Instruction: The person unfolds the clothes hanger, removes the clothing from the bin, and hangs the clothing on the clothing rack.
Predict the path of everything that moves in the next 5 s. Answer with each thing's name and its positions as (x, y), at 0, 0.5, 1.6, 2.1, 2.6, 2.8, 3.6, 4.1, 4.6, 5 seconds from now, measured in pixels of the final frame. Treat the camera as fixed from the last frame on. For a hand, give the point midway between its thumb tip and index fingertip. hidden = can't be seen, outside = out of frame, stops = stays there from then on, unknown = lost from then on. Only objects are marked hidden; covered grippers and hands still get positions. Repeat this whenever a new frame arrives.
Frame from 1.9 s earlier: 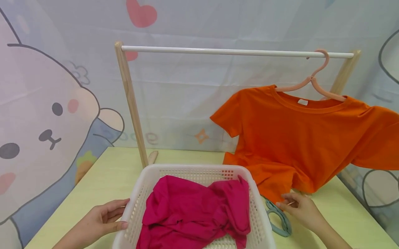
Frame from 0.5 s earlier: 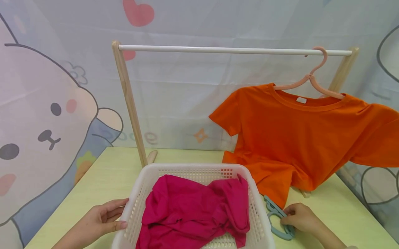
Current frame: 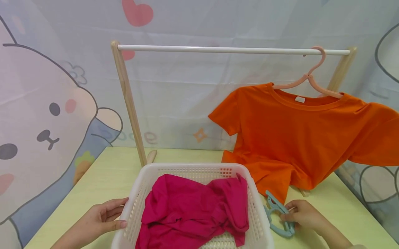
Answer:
light blue folding clothes hanger: (284, 223) (287, 201) (262, 172) (236, 173) (219, 180) (219, 181) (216, 187) (219, 196) (219, 206) (217, 205)
left hand: (132, 204) (133, 205) (159, 168) (196, 163) (212, 167) (212, 167) (212, 180) (214, 186) (213, 195) (207, 189)
right hand: (276, 209) (282, 192) (261, 165) (240, 166) (225, 172) (223, 173) (221, 177) (218, 175) (219, 172) (228, 168)

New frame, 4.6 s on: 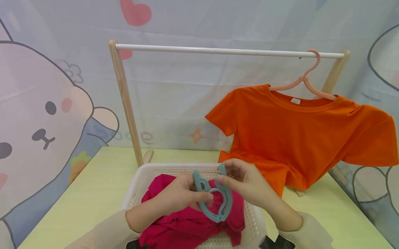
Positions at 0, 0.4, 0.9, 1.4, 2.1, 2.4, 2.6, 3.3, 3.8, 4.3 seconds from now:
light blue folding clothes hanger: (216, 206) (214, 205) (207, 196) (202, 189) (199, 186) (200, 187) (200, 189) (201, 192) stops
left hand: (210, 194) (204, 189) (195, 179) (187, 171) (184, 167) (184, 169) (184, 170) (186, 174) stops
right hand: (216, 172) (224, 168) (234, 165) (238, 168) (237, 172) (235, 173) (233, 175) (231, 182) (229, 190) (230, 188)

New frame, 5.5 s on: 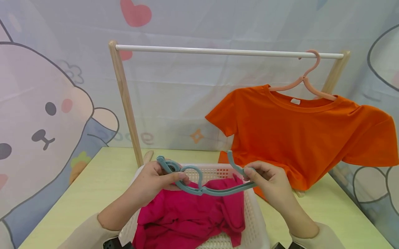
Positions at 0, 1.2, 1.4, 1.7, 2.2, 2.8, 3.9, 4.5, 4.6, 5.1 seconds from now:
light blue folding clothes hanger: (201, 190) (195, 188) (195, 188) (194, 186) (192, 183) (193, 183) (202, 185) (209, 190) stops
left hand: (185, 173) (179, 171) (178, 170) (177, 170) (175, 167) (177, 168) (186, 170) (194, 174) stops
right hand: (241, 168) (251, 163) (252, 163) (253, 163) (253, 164) (255, 163) (236, 163) (212, 175) (210, 178) (208, 188)

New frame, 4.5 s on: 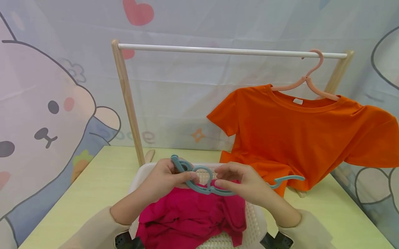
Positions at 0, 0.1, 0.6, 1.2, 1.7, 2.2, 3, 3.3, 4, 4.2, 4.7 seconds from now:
light blue folding clothes hanger: (210, 190) (211, 190) (211, 189) (211, 187) (211, 181) (215, 173) (217, 166) (218, 164) (221, 163) (222, 164) (227, 165)
left hand: (196, 173) (197, 173) (199, 173) (197, 170) (193, 164) (189, 161) (188, 161) (187, 160) (191, 160) (193, 161) (193, 165)
right hand: (213, 175) (211, 178) (209, 188) (209, 187) (211, 180) (214, 173) (215, 167) (215, 163) (217, 162) (217, 164) (221, 166)

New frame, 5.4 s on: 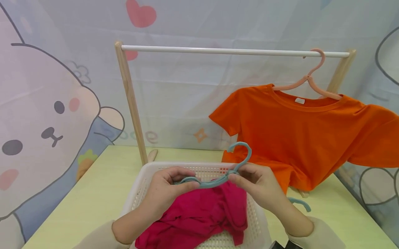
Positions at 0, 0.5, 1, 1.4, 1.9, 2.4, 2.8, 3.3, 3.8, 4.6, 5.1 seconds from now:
light blue folding clothes hanger: (231, 173) (228, 179) (227, 181) (227, 183) (229, 182) (232, 181) (233, 180) (236, 179) (240, 176) (246, 167) (249, 164)
left hand: (198, 177) (200, 187) (201, 193) (201, 196) (201, 194) (201, 187) (197, 182) (191, 179) (183, 176) (178, 162) (174, 155)
right hand: (226, 174) (224, 179) (221, 184) (220, 185) (221, 184) (223, 182) (224, 181) (227, 180) (231, 176) (236, 168) (237, 167)

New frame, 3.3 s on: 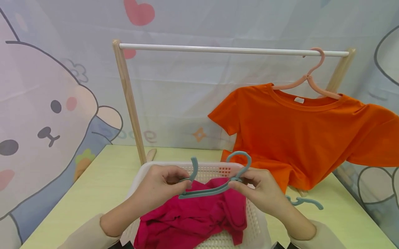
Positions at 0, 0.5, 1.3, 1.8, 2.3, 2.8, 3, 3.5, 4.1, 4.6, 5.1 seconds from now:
light blue folding clothes hanger: (236, 179) (239, 176) (246, 166) (248, 164) (249, 163) (251, 162) (251, 162) (257, 163) (261, 165) stops
left hand: (191, 179) (183, 176) (177, 162) (173, 155) (172, 152) (173, 148) (173, 149) (177, 156) (178, 178) (177, 191) (173, 204)
right hand: (226, 180) (231, 176) (236, 168) (237, 167) (236, 163) (237, 160) (237, 161) (242, 163) (246, 165) stops

